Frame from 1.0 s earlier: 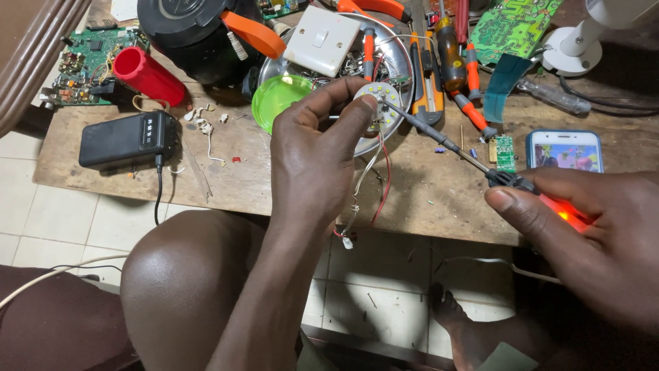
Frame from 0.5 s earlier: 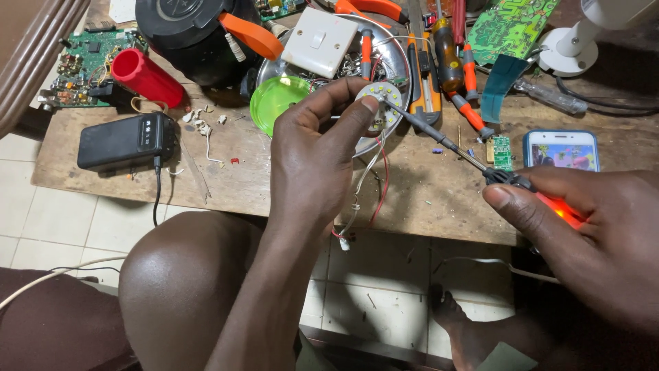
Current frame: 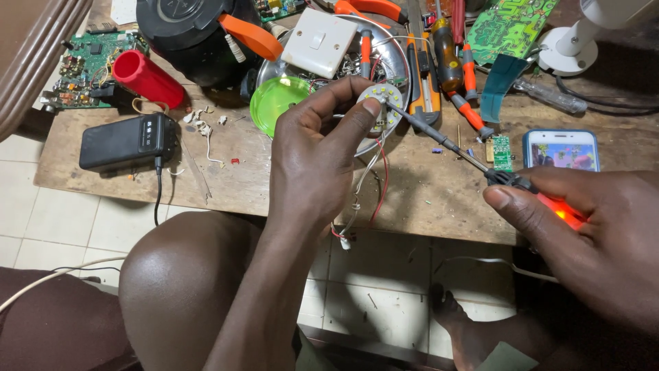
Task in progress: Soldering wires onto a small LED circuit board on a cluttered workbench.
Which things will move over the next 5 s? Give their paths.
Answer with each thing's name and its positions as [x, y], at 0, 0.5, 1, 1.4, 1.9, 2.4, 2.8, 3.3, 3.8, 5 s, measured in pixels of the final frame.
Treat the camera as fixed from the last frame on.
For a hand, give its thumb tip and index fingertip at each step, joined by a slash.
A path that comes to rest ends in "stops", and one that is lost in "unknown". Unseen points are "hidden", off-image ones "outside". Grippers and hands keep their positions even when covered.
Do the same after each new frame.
round white LED board with wires: [380, 108] [379, 110] [380, 111] [379, 110] [377, 109] [381, 107] [388, 109] [440, 134] [430, 142] [430, 142]
orange-handled soldering iron: [512, 181] [511, 182] [510, 183] [510, 184] [510, 184] [525, 159] [512, 151] [571, 96] outside outside
left hand: [373, 109]/[379, 90] [374, 109]/[382, 89] [374, 110]/[385, 94] [374, 109]/[381, 89] [372, 108]/[374, 87] [369, 107]/[370, 87] [376, 109]/[383, 89] [426, 132]/[432, 111] [421, 132]/[427, 119] [421, 150]/[426, 137]
right hand: [500, 200]/[515, 231] [500, 202]/[511, 233] [500, 204]/[508, 221] [500, 204]/[509, 228] [500, 203]/[510, 229] [508, 181]/[521, 224] [497, 168]/[498, 208] [529, 133]/[529, 138] outside outside

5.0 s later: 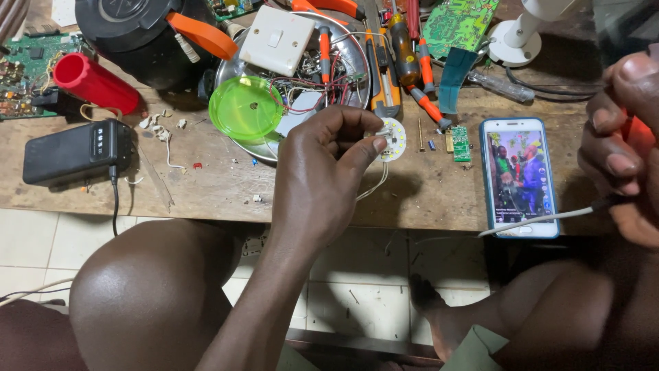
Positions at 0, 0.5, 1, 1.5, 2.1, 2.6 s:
round white LED board with wires: [384, 139] [385, 141] [388, 144] [384, 152] [376, 151] [377, 152]
left hand: [376, 148]/[380, 135] [374, 145]/[378, 137] [377, 151]/[381, 128] [375, 166]/[378, 134] stops
right hand: [636, 66]/[614, 86] [631, 69]/[610, 102] [628, 69]/[607, 110] [627, 70]/[605, 109] [626, 73]/[597, 75] [627, 71]/[601, 75]

